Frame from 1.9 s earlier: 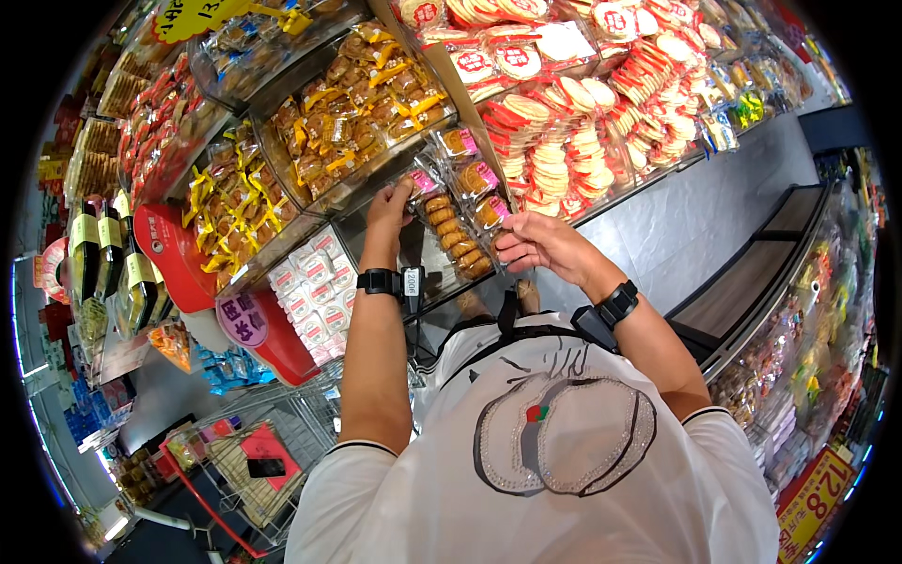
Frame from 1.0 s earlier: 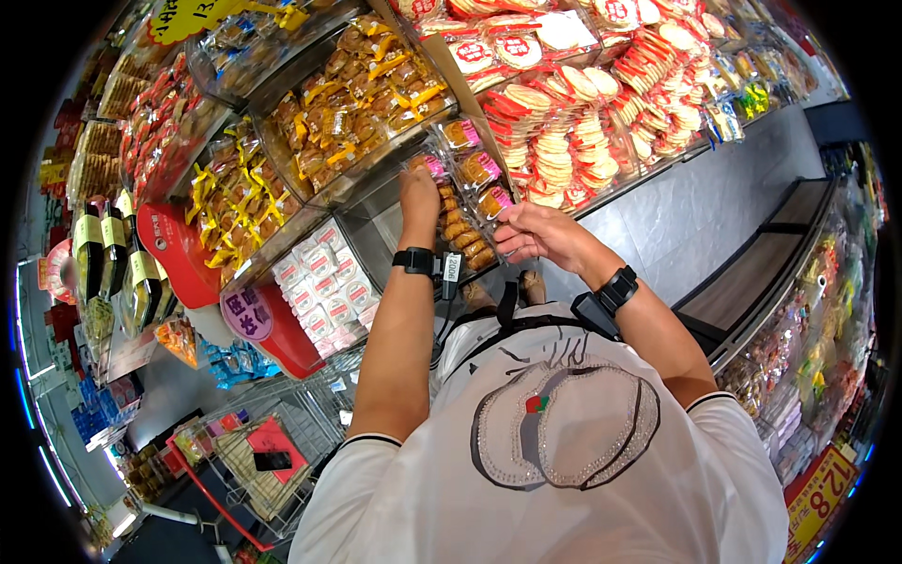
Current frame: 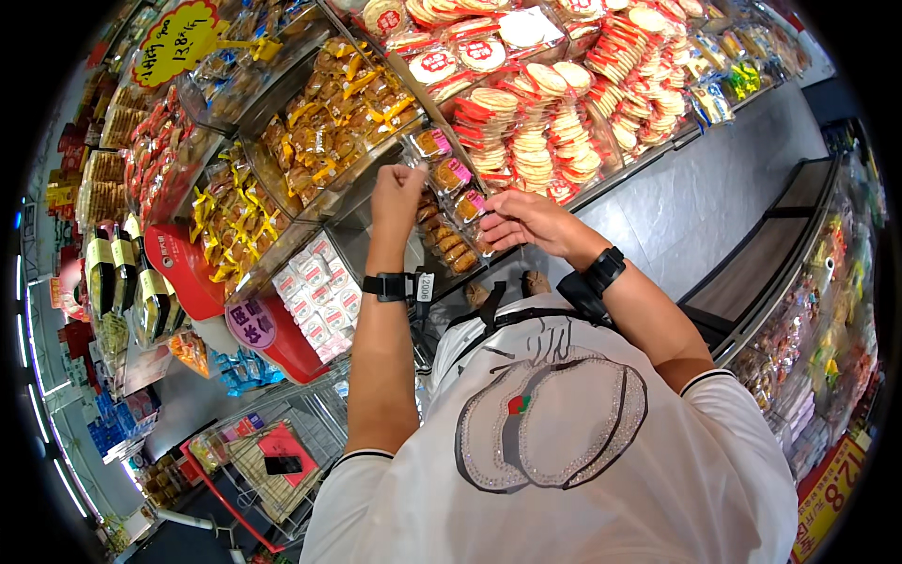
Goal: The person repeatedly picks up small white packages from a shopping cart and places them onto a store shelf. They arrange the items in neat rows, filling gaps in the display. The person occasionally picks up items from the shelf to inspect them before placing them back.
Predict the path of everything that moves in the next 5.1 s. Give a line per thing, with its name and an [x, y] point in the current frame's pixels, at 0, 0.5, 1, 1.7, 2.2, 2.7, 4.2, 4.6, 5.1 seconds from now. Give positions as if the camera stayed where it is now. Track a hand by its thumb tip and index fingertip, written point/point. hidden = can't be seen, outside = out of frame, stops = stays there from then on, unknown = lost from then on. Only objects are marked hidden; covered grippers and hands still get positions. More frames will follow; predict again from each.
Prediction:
pastry packet with pink label: [417, 172] [400, 182] [399, 182] [394, 180] [400, 175] [399, 173] hidden hidden [402, 177]
left hand: [422, 171]/[407, 176] [443, 176]/[430, 185] [458, 178]/[432, 177] [378, 183]/[376, 190] [409, 189]/[368, 174] [402, 189]/[367, 179] [428, 162]/[416, 136] [423, 160]/[408, 134] [444, 202]/[414, 182]
right hand: [499, 203]/[488, 209] [506, 203]/[494, 210] [505, 205]/[495, 213] [505, 207]/[495, 214] [512, 207]/[501, 213] [510, 208]/[498, 215] [533, 209]/[523, 216] [563, 197]/[551, 202] [625, 222]/[620, 226]

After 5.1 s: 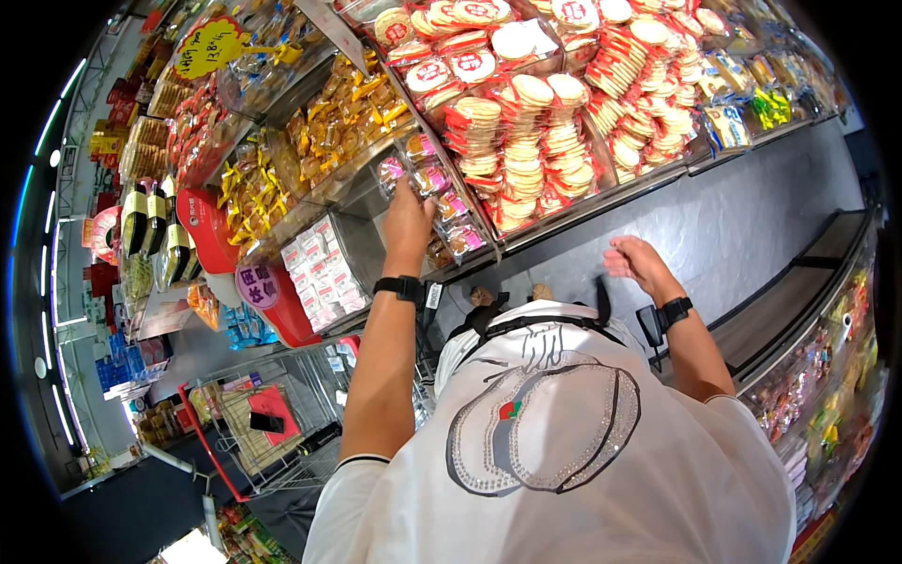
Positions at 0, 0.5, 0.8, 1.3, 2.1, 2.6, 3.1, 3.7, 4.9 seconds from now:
left hand: [431, 199]/[407, 179] [438, 210]/[416, 205] [444, 220]/[416, 207] [469, 254]/[456, 228] [461, 256]/[441, 239] [468, 247]/[452, 232] [466, 256]/[449, 244] [454, 261]/[435, 252] [326, 405]/[330, 406]
right hand: [617, 241]/[612, 245] [638, 314]/[637, 316] [629, 300]/[627, 301] [625, 290]/[624, 292] [532, 228]/[529, 227] [487, 239]/[475, 221] [486, 240]/[478, 232] [492, 244]/[489, 241] [353, 367]/[358, 368]

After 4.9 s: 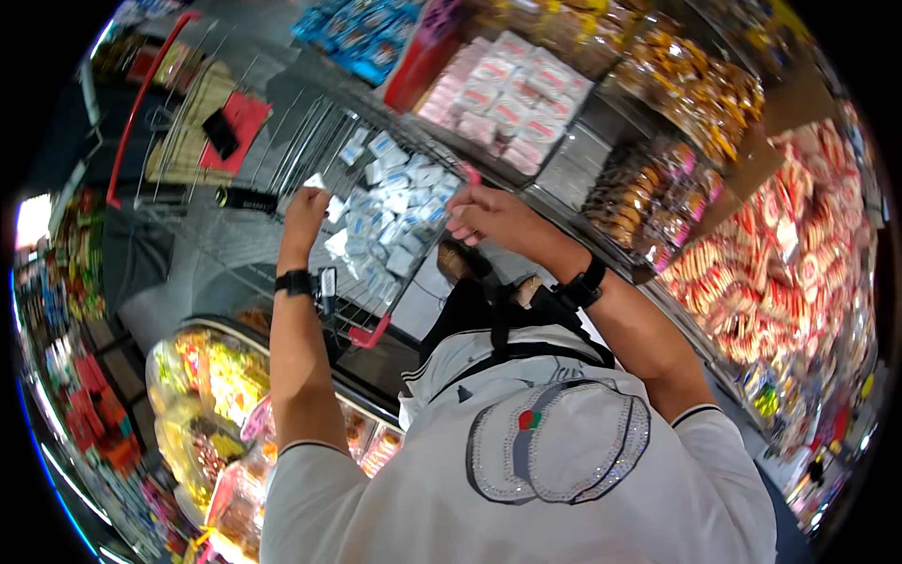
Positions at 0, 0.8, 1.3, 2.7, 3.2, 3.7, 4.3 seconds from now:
left hand: [325, 193]/[323, 196] [370, 223]/[353, 218] [385, 234]/[367, 224] [370, 204]/[367, 203] [384, 230]/[375, 219] [394, 233]/[382, 223] [386, 223]/[373, 221]
right hand: [456, 211]/[447, 213] [413, 199]/[412, 193] [416, 196]/[415, 191] [405, 187]/[400, 187] stops

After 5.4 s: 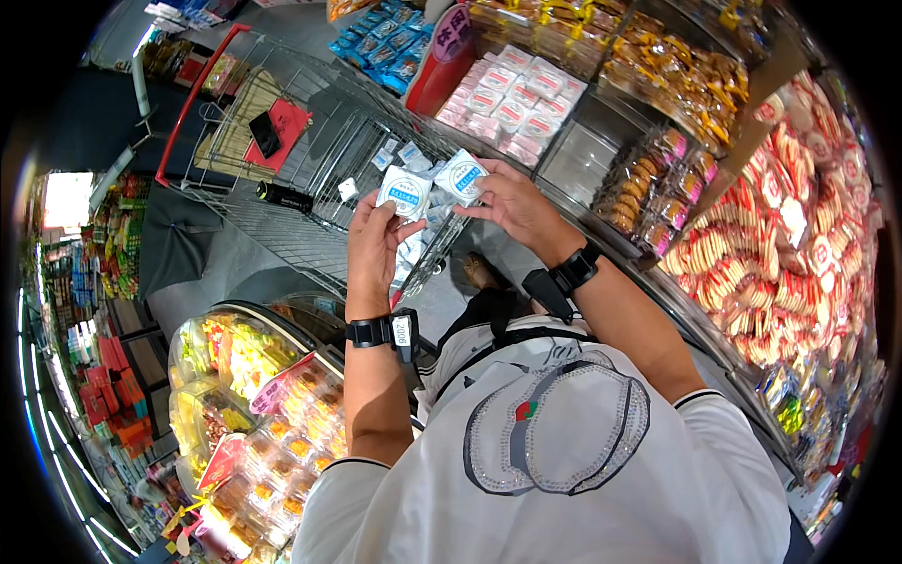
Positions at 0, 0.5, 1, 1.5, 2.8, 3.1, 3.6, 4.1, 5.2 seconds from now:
white packet with blue label: [462, 176] [487, 184] [492, 185] [482, 181] hidden hidden hidden hidden hidden
white packet with blue label: [403, 193] [439, 202] [466, 197] [460, 192] [435, 183] [434, 183] [432, 183] [429, 185] hidden
white packet with blue label: hidden hidden hidden hidden hidden hidden [386, 193] [392, 181] [434, 193]
left hand: [389, 203]/[393, 188] [425, 215]/[425, 202] [460, 217]/[456, 197] [453, 208]/[454, 201] [423, 241]/[417, 240] [419, 238]/[408, 241] [374, 197]/[379, 196] [373, 177]/[383, 171] [408, 179]/[406, 174]
right hand: [477, 178]/[465, 165] [502, 190]/[491, 173] [498, 198]/[489, 179] [486, 197]/[478, 178] [445, 173]/[437, 172] [443, 174]/[436, 174] [439, 173]/[433, 175] [435, 172]/[429, 175] [441, 171]/[430, 184]

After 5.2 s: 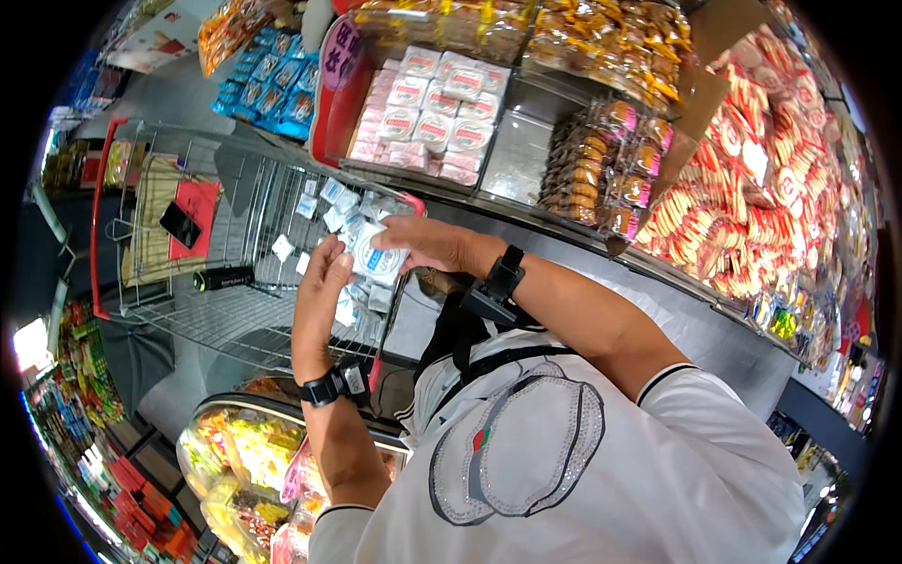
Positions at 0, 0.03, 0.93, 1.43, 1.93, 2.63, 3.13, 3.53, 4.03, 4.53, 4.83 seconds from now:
white packet with blue label: [376, 257] [380, 256] [549, 184] [524, 136] [517, 127] [507, 115] [499, 115] [499, 116] [510, 112] stops
left hand: [344, 255]/[338, 240] [349, 255]/[343, 241] [578, 188]/[549, 156] [519, 147]/[523, 114] [510, 132]/[522, 114] [517, 141]/[534, 130] [507, 149]/[512, 143] [508, 147]/[518, 144] [518, 140]/[527, 136] [463, 142]/[452, 116] [326, 231]/[321, 231]
right hand: [377, 237]/[368, 244] [381, 238]/[370, 246] [620, 191]/[573, 187] [619, 211]/[580, 212] [593, 209]/[557, 214] [591, 214]/[559, 219] [592, 219]/[562, 223] [592, 217]/[561, 222] [588, 215]/[558, 222] [562, 217]/[534, 232] [508, 206]/[482, 232]

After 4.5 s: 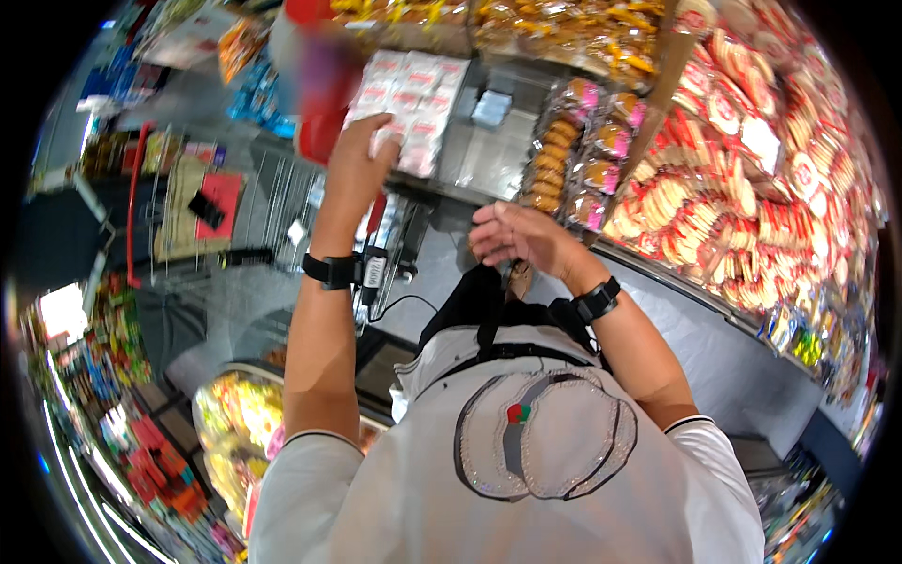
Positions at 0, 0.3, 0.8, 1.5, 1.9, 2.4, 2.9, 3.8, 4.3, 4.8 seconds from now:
left hand: [395, 140]/[386, 118] [309, 223]/[310, 222] [384, 238]/[382, 233] [406, 234]/[401, 222] [328, 212]/[336, 204] [328, 211]/[343, 211] [399, 262]/[388, 257] [384, 262]/[389, 253] [306, 252]/[307, 244] [298, 249]/[301, 238]
right hand: [503, 205]/[481, 221] [444, 196]/[425, 222] [348, 182]/[343, 204] [340, 189]/[345, 207] [340, 197]/[351, 200] [341, 201]/[346, 203] [342, 200]/[342, 206] [331, 205]/[329, 213] stops

